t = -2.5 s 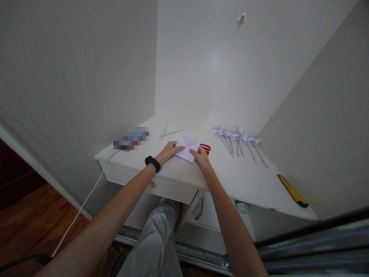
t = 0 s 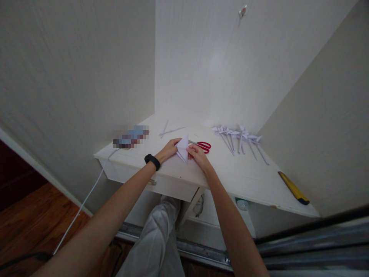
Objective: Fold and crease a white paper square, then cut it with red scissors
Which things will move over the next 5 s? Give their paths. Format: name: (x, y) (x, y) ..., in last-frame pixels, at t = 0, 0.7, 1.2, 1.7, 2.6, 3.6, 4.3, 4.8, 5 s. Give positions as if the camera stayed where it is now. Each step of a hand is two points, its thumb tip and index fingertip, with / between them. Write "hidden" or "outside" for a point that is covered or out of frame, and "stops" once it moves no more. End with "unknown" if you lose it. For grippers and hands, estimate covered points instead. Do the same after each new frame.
creased white paper square: (183, 148) (187, 145) (188, 145) (189, 146) (190, 148) (192, 154) (190, 149) (188, 144) (187, 143)
right hand: (185, 148)/(184, 149) (190, 144)/(189, 144) (191, 144)/(190, 144) (190, 144)/(189, 145) (191, 144)/(191, 144) (195, 141)/(194, 142) (193, 142)/(193, 143) (190, 144)/(190, 145) (190, 145)/(189, 145)

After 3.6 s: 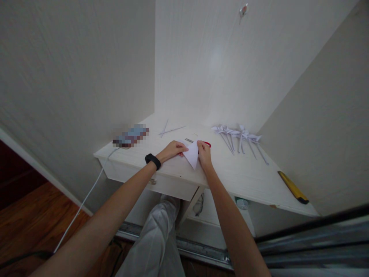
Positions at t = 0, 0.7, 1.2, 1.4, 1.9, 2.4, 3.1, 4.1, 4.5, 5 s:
creased white paper square: (192, 153) (190, 148) (188, 144) (187, 143) (184, 138) (182, 136) (186, 141) (185, 139) (183, 137) (187, 140)
left hand: (189, 150)/(189, 149) (187, 146)/(187, 145) (184, 140)/(184, 141) (183, 139)/(183, 139) (180, 137)/(180, 136) (178, 135)/(177, 134) (181, 139)/(181, 138) (180, 137)/(180, 136) (178, 136)/(178, 135) (182, 139)/(182, 138)
right hand: (195, 141)/(194, 142) (193, 142)/(193, 143) (190, 144)/(190, 144) stops

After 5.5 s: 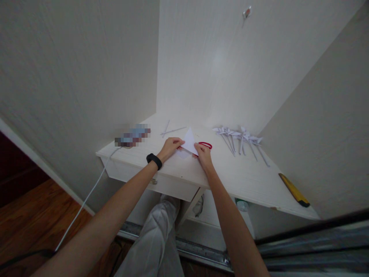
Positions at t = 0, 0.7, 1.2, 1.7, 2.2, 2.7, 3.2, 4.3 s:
creased white paper square: (189, 142) (191, 144) (192, 148) (193, 149) (193, 151) (193, 154) stops
right hand: (193, 144)/(191, 146) (193, 144)/(193, 143) (195, 143)/(194, 143) (194, 143)/(194, 143) (194, 144)/(194, 143) (195, 143)/(195, 143) stops

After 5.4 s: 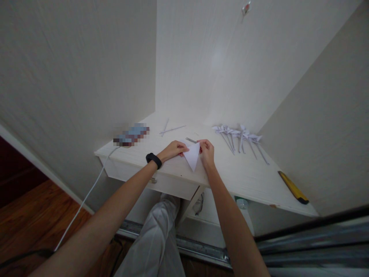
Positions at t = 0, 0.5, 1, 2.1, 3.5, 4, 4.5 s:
creased white paper square: (192, 155) (191, 154) (191, 153) (188, 146) (187, 142) (186, 139) (185, 138)
left hand: (189, 150)/(189, 150) (189, 149)/(188, 150) (188, 148)/(188, 147) (185, 142)/(184, 141) (183, 139)/(183, 137) (182, 138)/(181, 136) (180, 134)/(181, 133)
right hand: (199, 140)/(197, 141) (198, 140)/(197, 141) (196, 141)/(195, 142) (192, 143)/(191, 143) stops

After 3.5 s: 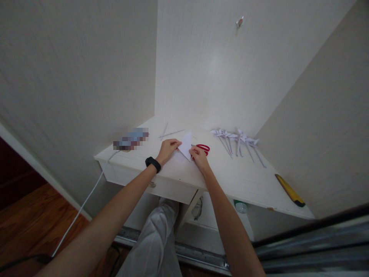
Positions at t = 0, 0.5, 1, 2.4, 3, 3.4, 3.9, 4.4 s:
creased white paper square: (186, 145) (185, 143) (183, 142) (181, 146) (177, 145) (179, 147) (179, 147) (181, 144)

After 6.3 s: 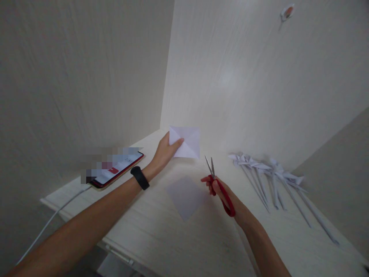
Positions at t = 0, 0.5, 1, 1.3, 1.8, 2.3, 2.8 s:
creased white paper square: (185, 142) (190, 149) (193, 153) stops
red-handled scissors: (217, 185) (215, 194) stops
left hand: (184, 139)/(182, 135) (190, 147)/(188, 143) (192, 151)/(191, 146) stops
right hand: (214, 180)/(203, 184) (211, 185)/(202, 203) (210, 186)/(202, 207) (211, 186)/(201, 207) (211, 187)/(199, 207) (211, 185)/(201, 206) (208, 185)/(202, 206)

